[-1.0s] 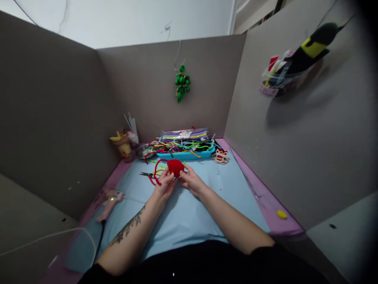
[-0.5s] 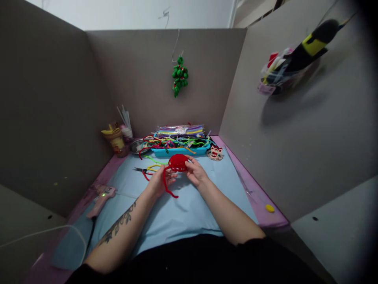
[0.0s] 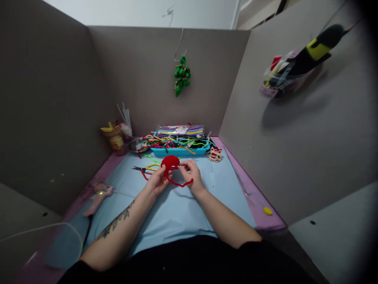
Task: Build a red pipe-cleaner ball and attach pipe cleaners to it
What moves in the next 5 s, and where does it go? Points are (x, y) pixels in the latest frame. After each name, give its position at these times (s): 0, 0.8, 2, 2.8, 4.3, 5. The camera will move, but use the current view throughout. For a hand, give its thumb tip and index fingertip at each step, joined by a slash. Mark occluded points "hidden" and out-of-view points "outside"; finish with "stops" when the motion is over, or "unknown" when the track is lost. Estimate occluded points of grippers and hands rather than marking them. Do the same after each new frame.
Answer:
left hand: (166, 167)/(167, 165) (170, 167)/(173, 163) (172, 169)/(174, 167) (173, 169)/(174, 166) (175, 171)/(174, 169) (175, 171)/(174, 171)

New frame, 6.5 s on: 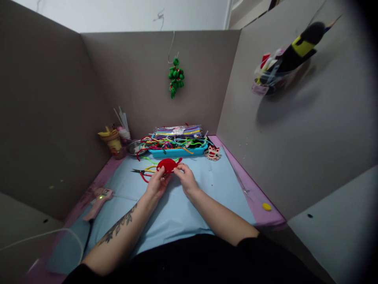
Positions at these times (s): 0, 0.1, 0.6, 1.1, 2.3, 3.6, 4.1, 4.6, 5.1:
red pipe-cleaner ball with tail: (167, 166) (168, 165) (171, 168) (169, 167) (169, 166) (170, 165) (167, 163) (173, 173) (173, 172)

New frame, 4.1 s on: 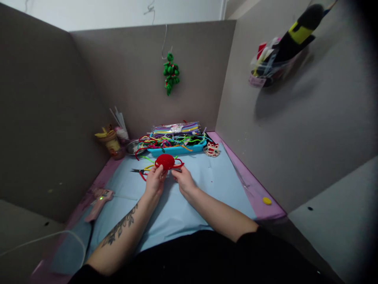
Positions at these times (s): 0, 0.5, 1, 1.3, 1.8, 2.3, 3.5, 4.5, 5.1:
red pipe-cleaner ball with tail: (165, 162) (172, 172) (172, 171) (171, 172) (172, 173) (165, 167) (165, 165) (167, 164) (163, 164)
left hand: (163, 165)/(161, 164) (166, 170)/(168, 166) (166, 171)/(168, 165) (166, 172)/(169, 167) (167, 176)/(167, 172) (166, 169)/(165, 164) (163, 166)/(163, 165) (166, 167)/(165, 163) (165, 166)/(162, 163)
right hand: (171, 169)/(174, 168) (175, 168)/(172, 162) (175, 169)/(172, 161) (174, 170)/(172, 163) (173, 171)/(169, 166) (172, 166)/(174, 158) (172, 172)/(167, 171) (173, 166)/(176, 166) (174, 164)/(175, 164)

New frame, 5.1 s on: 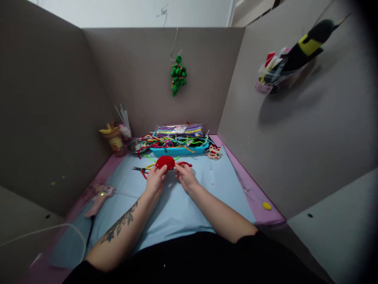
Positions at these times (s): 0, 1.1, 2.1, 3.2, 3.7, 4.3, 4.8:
red pipe-cleaner ball with tail: (165, 163) (154, 163) (156, 161) (167, 163) (164, 164) (162, 161) (161, 161)
left hand: (168, 165)/(165, 162) (152, 162)/(151, 159) (155, 161)/(153, 160) (165, 165)/(163, 163) (165, 163)/(165, 163) (168, 166)/(163, 161) (167, 165)/(163, 160)
right hand: (176, 164)/(178, 164) (185, 169)/(185, 168) (172, 173)/(173, 175) (174, 169)/(173, 171) (169, 170)/(173, 171) (170, 170)/(174, 170) (175, 168)/(175, 169)

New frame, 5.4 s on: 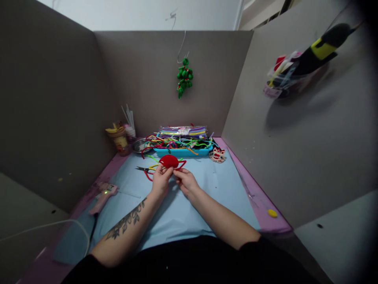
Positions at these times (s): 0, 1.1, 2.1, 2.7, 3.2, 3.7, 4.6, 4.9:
red pipe-cleaner ball with tail: (169, 162) (166, 162) (177, 169) (183, 179) (172, 167) (173, 167) (176, 165) (176, 165)
left hand: (174, 168)/(170, 164) (170, 167)/(166, 163) (180, 175)/(176, 174) (185, 182)/(184, 183) (176, 170)/(174, 170) (172, 166)/(173, 166) (172, 169)/(171, 166) (173, 170)/(172, 168)
right hand: (173, 171)/(176, 171) (178, 169)/(176, 169) (178, 168)/(176, 167) (191, 156)/(190, 154) (178, 170)/(176, 171) (177, 171)/(174, 172) (178, 169)/(180, 158) (178, 169)/(180, 157)

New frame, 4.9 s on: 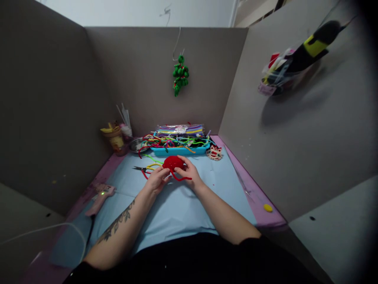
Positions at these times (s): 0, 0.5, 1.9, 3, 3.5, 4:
red pipe-cleaner ball with tail: (173, 164) (173, 164) (166, 160) (163, 160) (165, 158) (168, 160)
right hand: (175, 168)/(177, 156) (175, 168)/(177, 157) (170, 171)/(170, 165) stops

